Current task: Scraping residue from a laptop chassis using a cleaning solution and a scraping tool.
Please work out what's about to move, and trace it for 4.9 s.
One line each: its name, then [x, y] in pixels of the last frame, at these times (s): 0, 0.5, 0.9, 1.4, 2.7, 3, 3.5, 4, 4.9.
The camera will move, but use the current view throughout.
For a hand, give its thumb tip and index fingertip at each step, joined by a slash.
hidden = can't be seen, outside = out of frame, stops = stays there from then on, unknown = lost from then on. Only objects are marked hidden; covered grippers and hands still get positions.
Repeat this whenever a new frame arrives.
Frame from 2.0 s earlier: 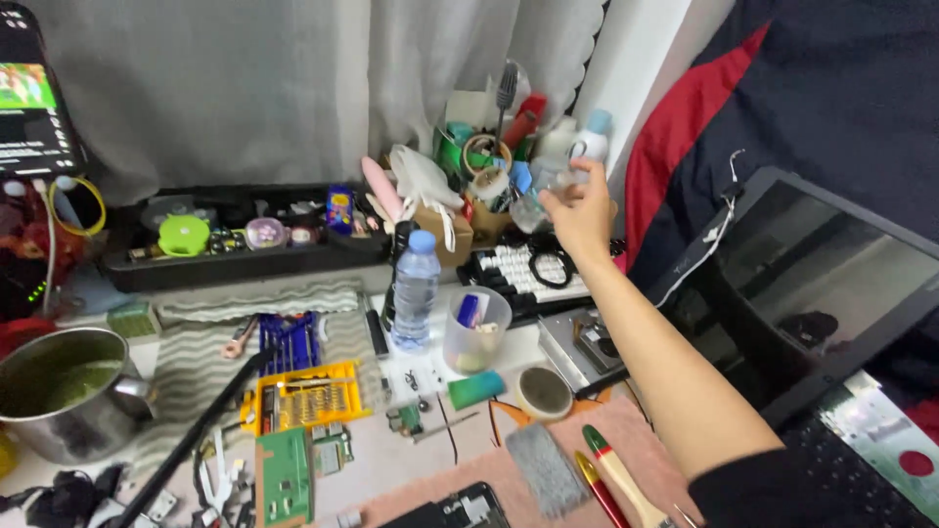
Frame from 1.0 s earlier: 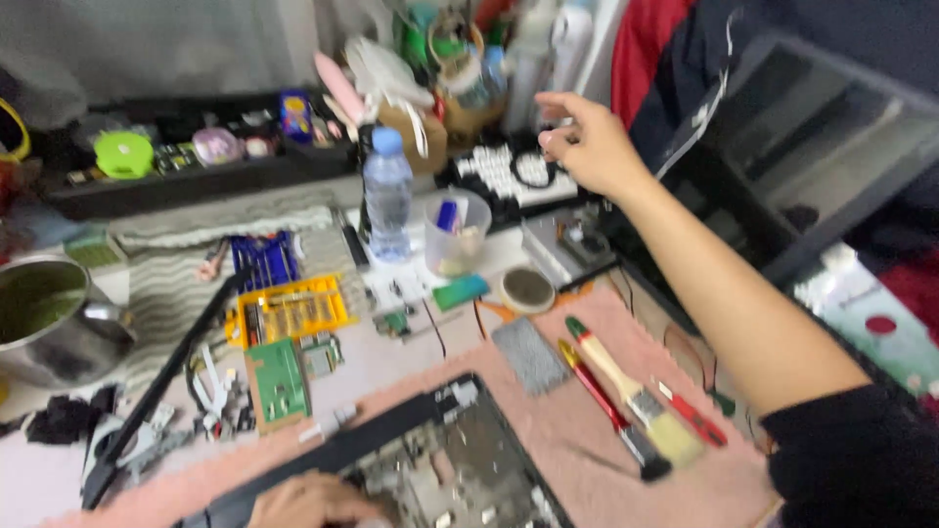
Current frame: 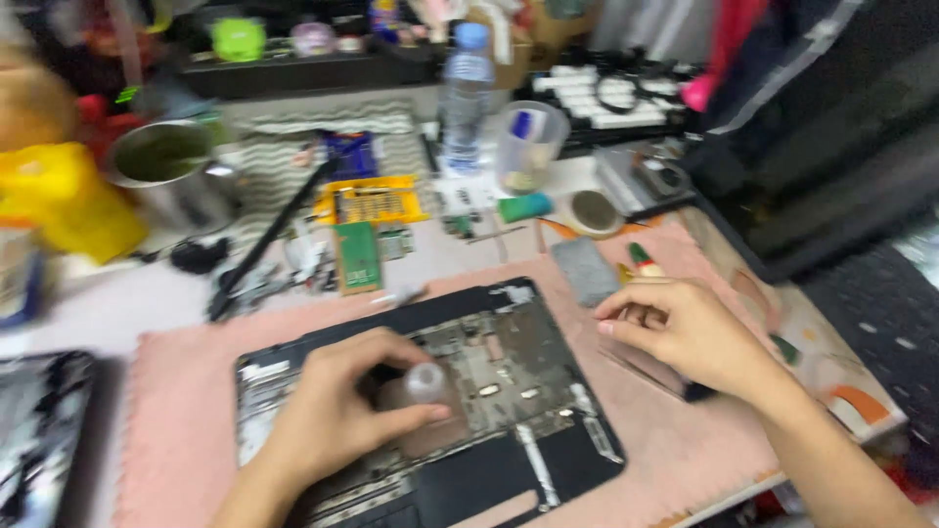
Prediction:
small clear spray bottle body: [415, 389] [420, 392] [415, 383] [415, 385] [411, 356] [408, 353] [396, 359] [406, 360] [392, 366]
white spray pump cap with dip tube: [402, 296] [418, 288] [496, 243] [521, 297] [451, 305] [436, 315] [450, 332] [447, 324] [454, 321]
metal tweezers: [640, 373] [640, 373] [640, 373] [640, 373] [641, 371] [627, 345] [433, 266] [422, 271] [422, 271]
left hand: [446, 415]/[427, 375] [447, 420]/[429, 377] [439, 416]/[424, 371] [438, 416]/[425, 369] [428, 366]/[435, 335] [419, 368]/[429, 336] [417, 352]/[424, 353] [411, 389]/[428, 357] [415, 379]/[416, 316]
right hand: [601, 329]/[599, 326] [414, 301]/[396, 277] [460, 267]/[437, 245] [514, 313]/[473, 300] [629, 365]/[630, 353] [626, 349]/[627, 354] [444, 264]/[447, 265] [430, 363]/[389, 318] [419, 354]/[390, 330]

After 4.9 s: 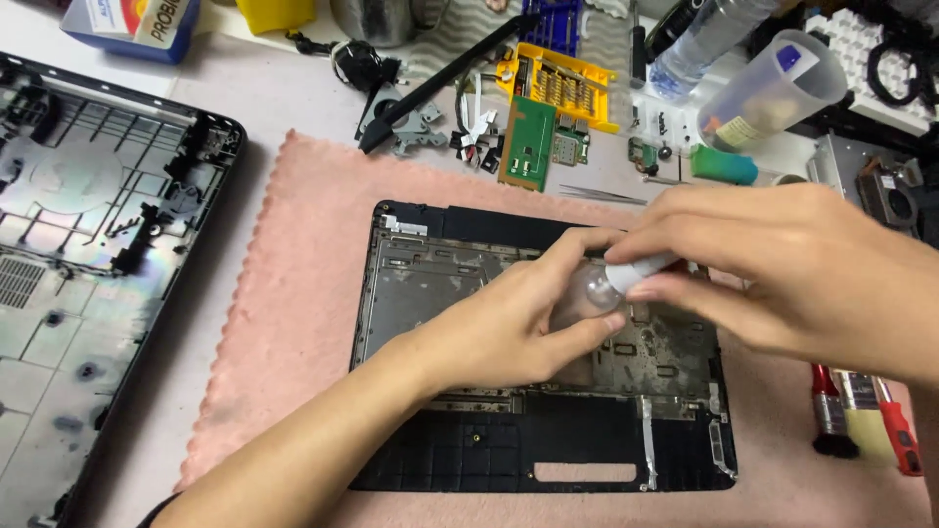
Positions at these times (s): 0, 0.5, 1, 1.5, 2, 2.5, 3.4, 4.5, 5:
small clear spray bottle body: [585, 295] [590, 304] [597, 313] [595, 302] [605, 300] [656, 312] [650, 308] [633, 294] [671, 245]
white spray pump cap with dip tube: [637, 270] [643, 285] [646, 287] [648, 288] [674, 264] [709, 242] [695, 245] [669, 223] [750, 203]
left hand: [620, 324]/[635, 250] [612, 337]/[632, 236] [612, 346]/[626, 246] [626, 338]/[624, 218] [633, 374]/[641, 205] [657, 391]/[680, 298] [645, 366]/[666, 317] [651, 374]/[650, 296] [549, 199]/[563, 209]
right hand: [647, 300]/[613, 256] [657, 324]/[626, 277] [608, 291]/[698, 332] [626, 313]/[636, 287] [661, 307]/[632, 263] [705, 267]/[655, 242] [756, 233]/[666, 184] [653, 297]/[622, 245] [693, 239]/[693, 209]

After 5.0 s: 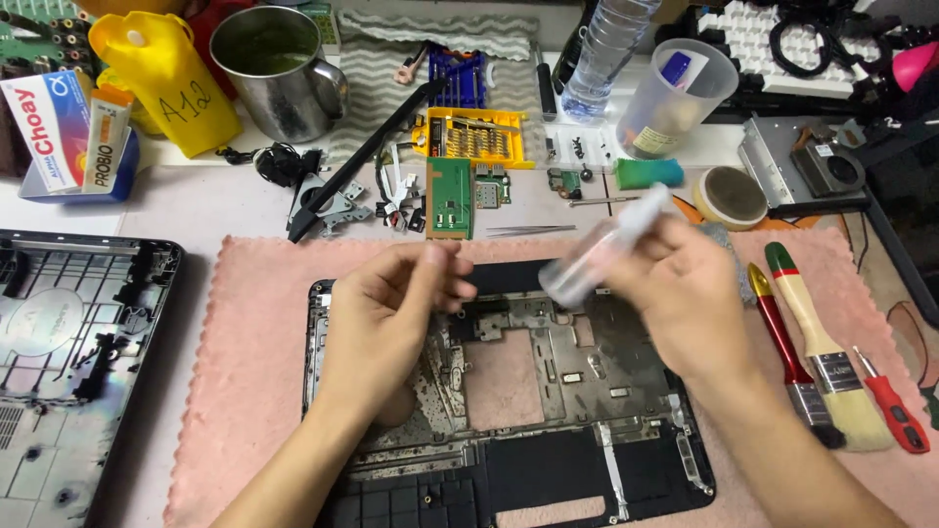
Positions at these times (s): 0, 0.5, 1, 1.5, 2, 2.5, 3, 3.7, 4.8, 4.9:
small clear spray bottle body: [582, 267] [569, 275] [554, 282] [560, 277] [529, 313] [559, 299] [545, 302] [573, 263] [628, 270] [656, 250]
white spray pump cap with dip tube: [643, 214] [622, 220] [610, 227] [613, 223] [567, 249] [582, 242] [577, 239] [613, 210] [681, 219] [739, 197]
left hand: [441, 255]/[464, 259] [445, 256]/[401, 322] [458, 267]/[441, 273] [462, 273]/[461, 266] [459, 270]/[460, 264] [454, 266]/[454, 261] [458, 269]/[459, 265] [467, 272]/[468, 268] [473, 278]/[471, 273] [472, 278]/[471, 276]
right hand: [597, 259]/[598, 228] [593, 259]/[586, 254] [579, 274]/[571, 252] [581, 280]/[576, 236] [552, 316]/[535, 259] [565, 302]/[558, 265] [559, 301]/[545, 262] [584, 268]/[575, 230] [643, 259]/[634, 247] [671, 242]/[666, 222]

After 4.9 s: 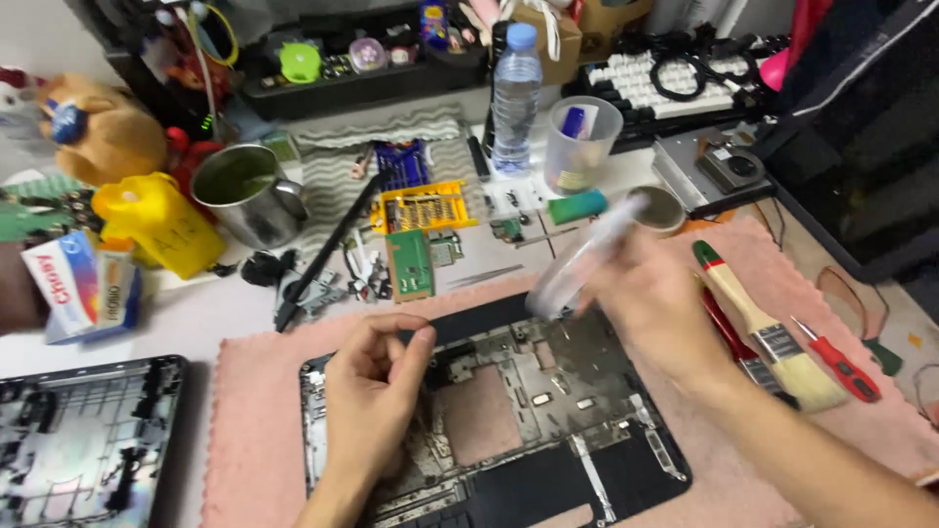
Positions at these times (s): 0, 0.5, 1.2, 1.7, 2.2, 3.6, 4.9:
small clear spray bottle body: [568, 276] [560, 306] [549, 297] [551, 279] [537, 305] [590, 242] [588, 251]
white spray pump cap with dip tube: [618, 220] [576, 257] [572, 248] [594, 220] [572, 248] [631, 167] hidden
left hand: [426, 333]/[425, 331] [435, 336]/[436, 332] [436, 336]/[436, 335] [433, 337]/[435, 335] [431, 339]/[431, 333] [484, 418]/[414, 279] [377, 333]/[380, 304]
right hand: [575, 267]/[572, 251] [563, 304]/[555, 280] [556, 292]/[545, 275] [567, 269]/[564, 246] [548, 309]/[552, 308] [607, 217]/[605, 192] [635, 265]/[613, 217]

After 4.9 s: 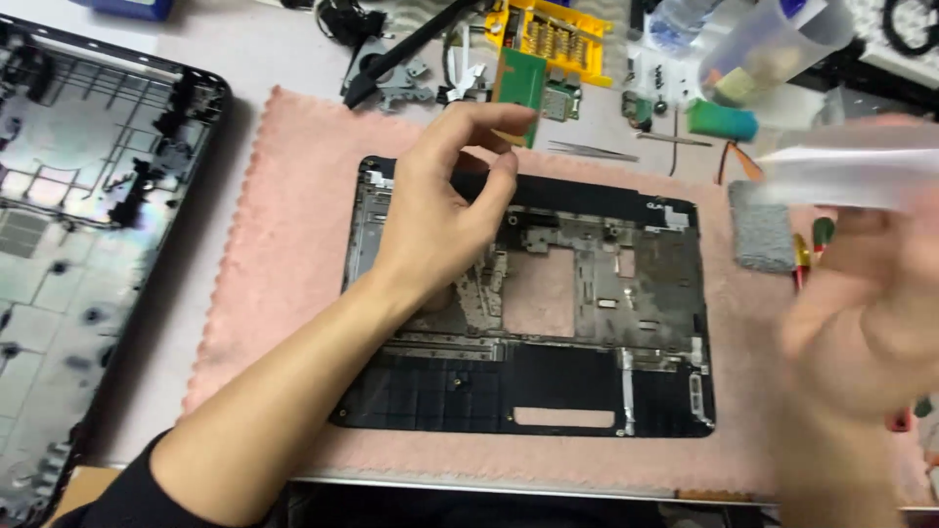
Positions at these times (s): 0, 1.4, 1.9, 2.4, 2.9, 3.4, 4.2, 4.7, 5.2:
small clear spray bottle body: [836, 170] [643, 248] [626, 256] [584, 296] [578, 309] [582, 306] [596, 298] [512, 206] [480, 187]
white spray pump cap with dip tube: hidden [662, 166] [643, 181] [596, 217] [592, 229] [596, 226] [566, 242] [473, 164] [446, 158]
left hand: [505, 158]/[530, 123] [531, 158]/[547, 145] [538, 158]/[556, 150] [585, 198]/[624, 202] [588, 208]/[615, 224] [571, 210]/[612, 189] [245, 6]/outside outside [233, 10]/outside
right hand: [926, 209]/[894, 140] [687, 209]/[621, 196] [663, 217]/[605, 200] [620, 263]/[562, 233] [615, 276]/[559, 239] [618, 276]/[559, 235] [564, 282]/[546, 200] [453, 179]/[420, 139] [434, 171]/[406, 149]

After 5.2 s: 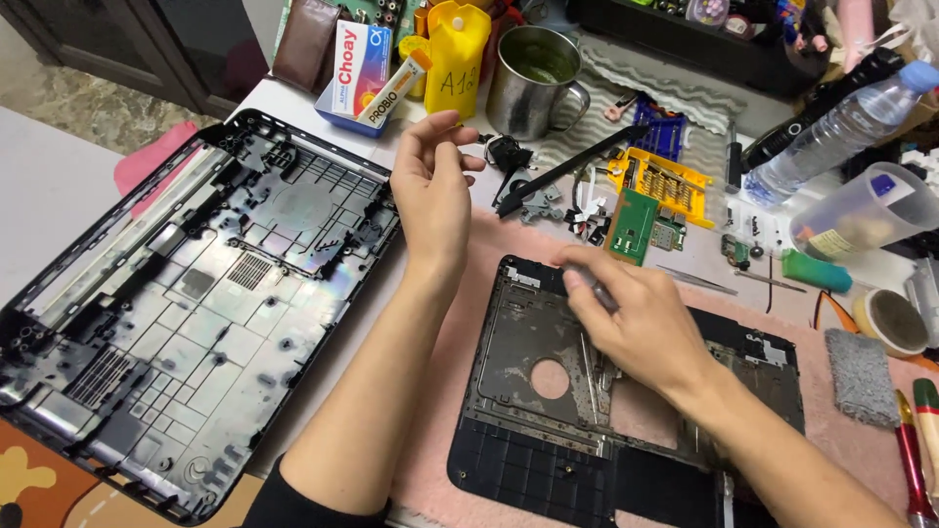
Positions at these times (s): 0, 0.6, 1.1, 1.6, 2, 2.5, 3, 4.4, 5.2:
small clear spray bottle body: [610, 305] [735, 340] [808, 381] [862, 422] [906, 506] outside [820, 489] hidden hidden
white spray pump cap with dip tube: [584, 277] [716, 310] [792, 352] [844, 390] [877, 468] outside [796, 453] hidden hidden
right hand: [573, 286]/[550, 265] [703, 318]/[688, 291] [786, 353]/[770, 330] [832, 388]/[824, 365] [866, 471]/[849, 437] outside/[828, 516] [783, 462]/[765, 428] [551, 395]/[520, 367] [548, 492]/[528, 465]

